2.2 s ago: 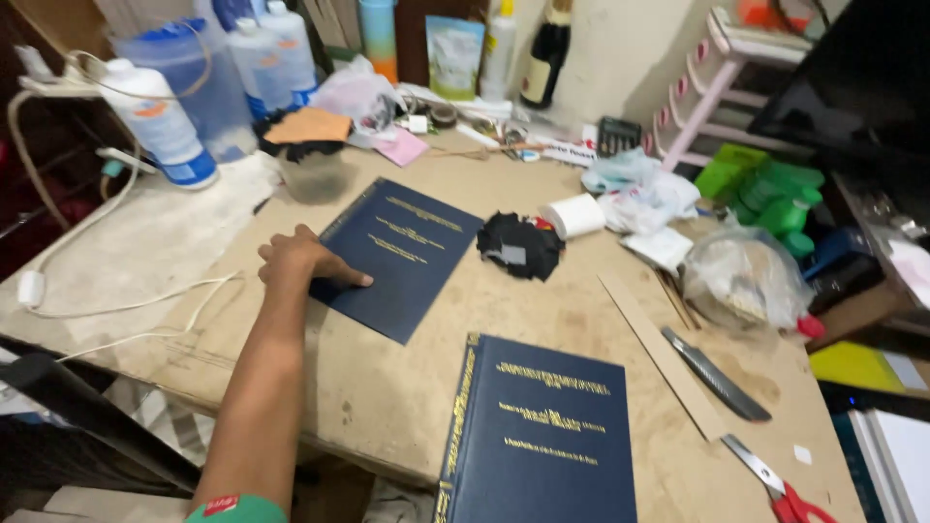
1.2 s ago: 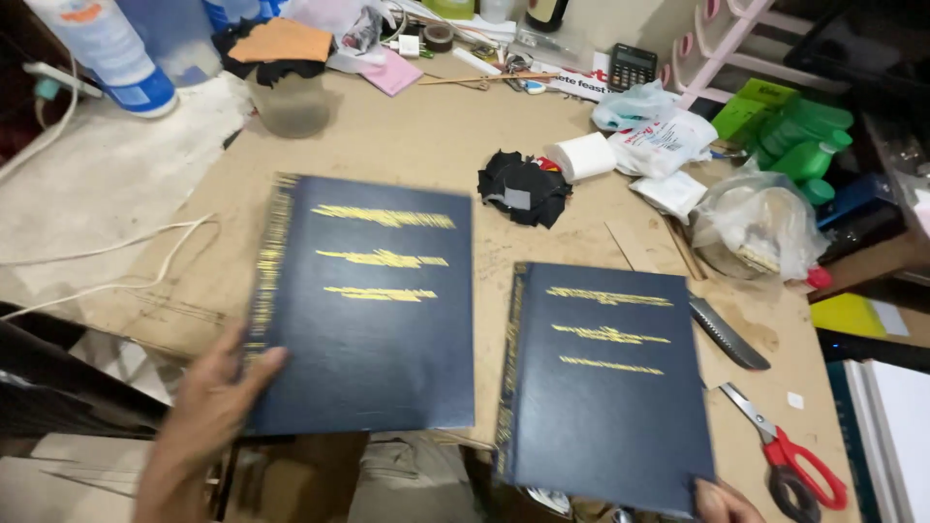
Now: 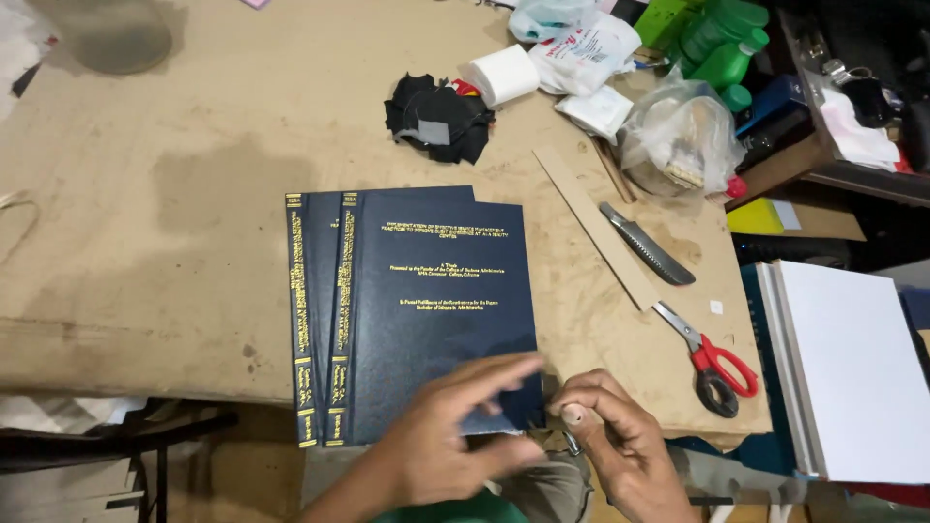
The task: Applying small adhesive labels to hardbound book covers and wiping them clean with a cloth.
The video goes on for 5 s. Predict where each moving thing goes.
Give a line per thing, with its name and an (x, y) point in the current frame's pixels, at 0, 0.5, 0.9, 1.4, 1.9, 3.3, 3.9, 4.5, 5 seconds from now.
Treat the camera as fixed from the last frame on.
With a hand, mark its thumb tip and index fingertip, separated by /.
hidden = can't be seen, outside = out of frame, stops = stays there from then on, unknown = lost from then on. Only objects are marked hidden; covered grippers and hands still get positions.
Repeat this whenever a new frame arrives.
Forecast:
thin navy label strip: (558, 407) (524, 403) (456, 331) (452, 307) stops
left hand: (534, 451)/(542, 357) (513, 407)/(527, 390) (433, 339)/(443, 320) (424, 333)/(439, 308) (439, 370)/(452, 321) (443, 370)/(432, 309) (432, 358)/(427, 307) (422, 359)/(426, 305) (418, 350)/(423, 298)
right hand: (567, 404)/(549, 416) (533, 411)/(518, 407) (474, 339)/(475, 347) (464, 317)/(467, 324) (464, 318)/(466, 326) (465, 320)/(469, 324) (474, 322)/(476, 325) (494, 322)/(495, 333) (494, 320)/(498, 331)

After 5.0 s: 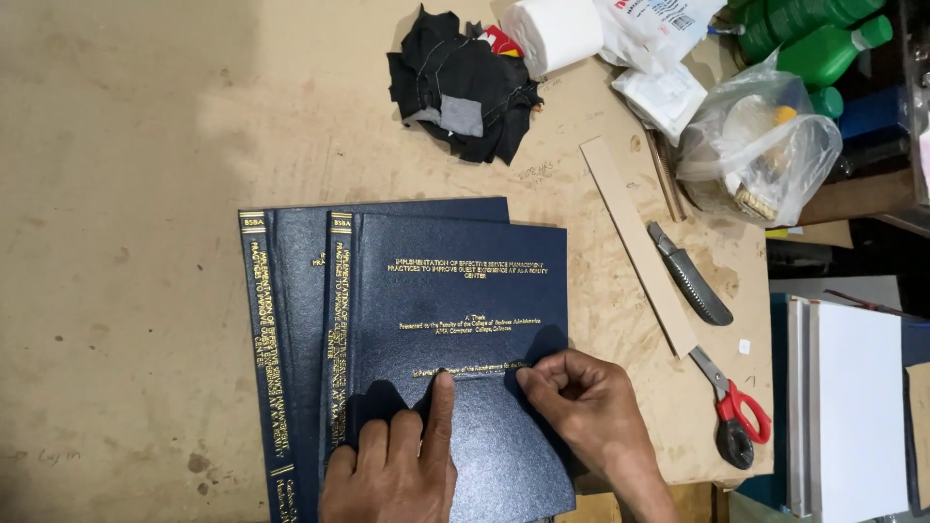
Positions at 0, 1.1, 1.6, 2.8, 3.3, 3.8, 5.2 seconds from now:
red and black handled scissors: (729, 402) (729, 402) (729, 402) (729, 402) (729, 402) (734, 406) outside
thin navy label strip: (481, 373) (481, 374) (484, 379) (572, 439) (627, 440) (601, 479) (561, 502)
left hand: (433, 429)/(446, 370) (438, 430)/(447, 376) (460, 427)/(445, 383) (576, 462)/(588, 456) (586, 496)/(609, 469) (591, 515)/(627, 478) (583, 519)/(615, 476)
right hand: (521, 375)/(526, 391) (520, 375)/(525, 391) (523, 378)/(529, 394) (575, 449)/(565, 452) (662, 423)/(640, 429) (760, 473)/(756, 437) outside

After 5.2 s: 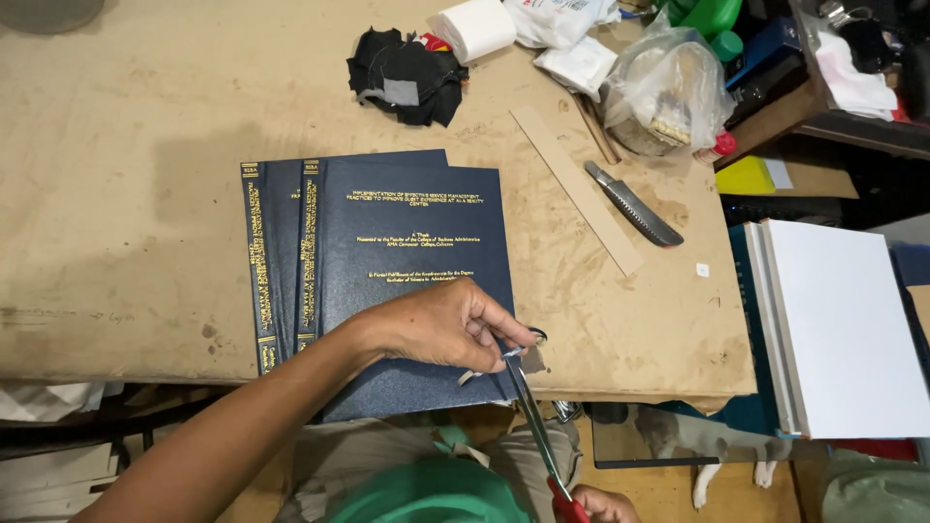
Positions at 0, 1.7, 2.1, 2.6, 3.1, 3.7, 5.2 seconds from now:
red and black handled scissors: (558, 479) (697, 365) (661, 322) stops
thin navy label strip: (487, 366) (478, 311) (478, 311) (471, 320) (505, 313) (482, 311) (437, 287)
curled navy strip offcut: (538, 336) (400, 354) (394, 351) (390, 350) (457, 286) (527, 218) (527, 218)
left hand: (496, 366)/(533, 344) (419, 341)/(456, 333) (411, 343)/(441, 335) (407, 338)/(442, 335) (520, 195)/(553, 172) (460, 305)/(467, 297) (390, 332)/(407, 285)
right hand: (592, 511)/(567, 518) (681, 418)/(699, 408) (664, 356)/(663, 347) (464, 329)/(461, 329) (530, 321)/(526, 333) (502, 316)/(495, 317) (457, 287)/(458, 287)

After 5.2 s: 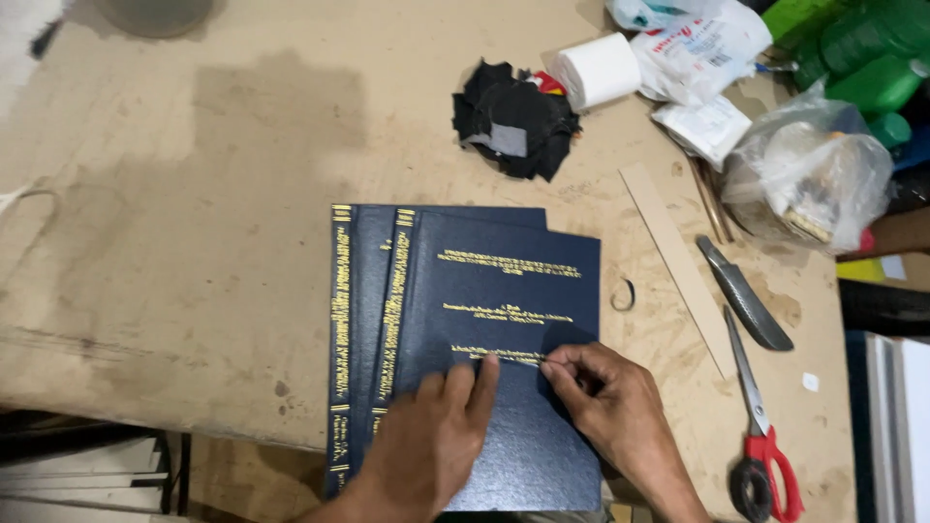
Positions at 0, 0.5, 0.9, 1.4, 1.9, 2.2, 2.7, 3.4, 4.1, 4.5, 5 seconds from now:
thin navy label strip: (519, 362) (518, 360) (515, 357) (514, 360) (510, 360) (510, 359) (514, 360) (519, 358) (524, 341) (602, 182) (606, 186)
left hand: (464, 405)/(490, 358) (481, 426)/(486, 362) (482, 422)/(483, 357) (477, 424)/(480, 356) (479, 418)/(479, 356) (480, 415)/(479, 355) (459, 409)/(479, 355) (467, 399)/(480, 353) (465, 388)/(468, 337) (487, 297)/(484, 243) (469, 326)/(473, 267)
right hand: (545, 371)/(544, 367) (546, 372)/(544, 372) (544, 369)/(542, 369) (541, 365)/(540, 364) (539, 362)/(539, 362) (539, 363)/(540, 366) (540, 364)/(542, 364) (544, 367)/(545, 363) (548, 328)/(550, 340) (650, 189)/(647, 206) (831, 288)/(821, 281)

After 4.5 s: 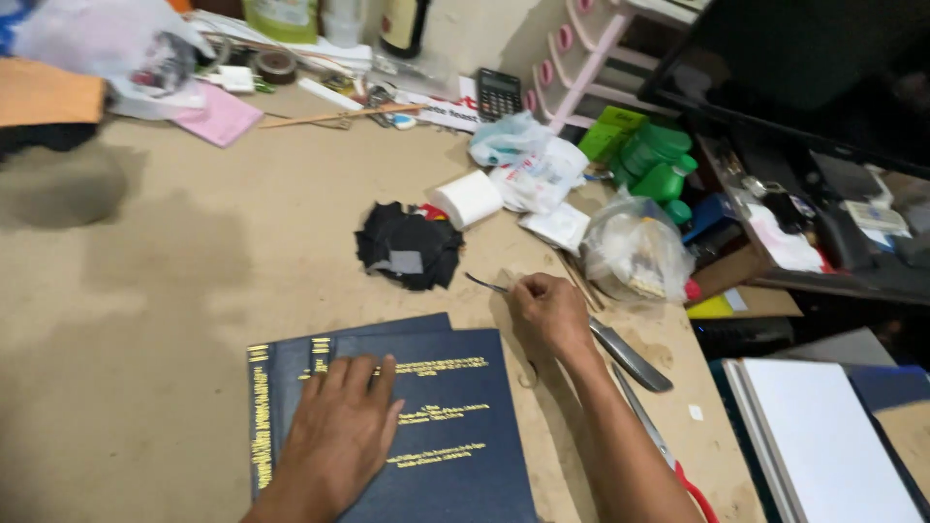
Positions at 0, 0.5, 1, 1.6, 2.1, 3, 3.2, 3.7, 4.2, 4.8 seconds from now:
clear plastic bag around glue tub: (635, 250) (635, 250) (635, 250) (650, 260) (634, 265) (633, 270) (638, 267) (635, 264) (630, 263) (643, 261)
left hand: (401, 406)/(391, 357) (392, 438)/(387, 381) (570, 362)/(581, 339) (696, 276)/(698, 237) (687, 284)/(667, 253) (655, 274)/(648, 257) (649, 277)/(644, 260) (646, 263)/(637, 255) (651, 271)/(644, 259) (654, 277)/(648, 260)
right hand: (518, 286)/(521, 299) (669, 336)/(662, 331) (686, 302)/(680, 299) (699, 282)/(695, 275) (685, 288)/(682, 282) (679, 290)/(675, 284) (693, 290)/(691, 283) (627, 323)/(650, 286) (622, 320)/(643, 275) (634, 319)/(651, 283)

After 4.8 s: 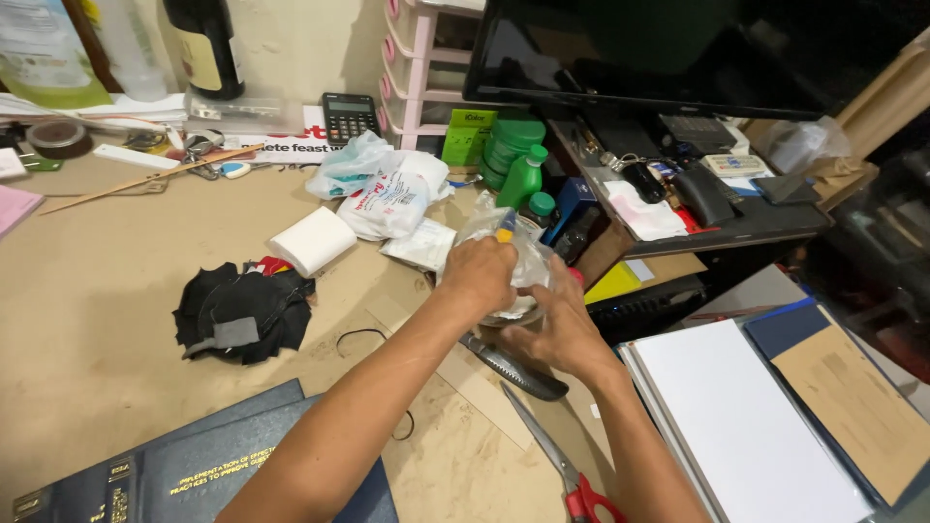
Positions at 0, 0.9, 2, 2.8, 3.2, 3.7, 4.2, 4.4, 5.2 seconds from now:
red and black handled scissors: (577, 487) (577, 487) (577, 487) (577, 487) (577, 487) (534, 502) outside stops
curled navy strip offcut: (405, 426) (405, 426) (438, 454) outside hidden hidden hidden hidden hidden
left hand: (510, 287)/(505, 268) outside outside outside outside (530, 505)/(548, 498) (573, 487)/(580, 488) (588, 456)/(585, 462) (472, 469)/(481, 466)
right hand: (498, 337)/(515, 291) (535, 398)/(527, 380) (417, 462)/(425, 407) outside outside outside/(570, 474) (608, 514)/(635, 458) (632, 486)/(662, 434) (599, 497)/(601, 437)

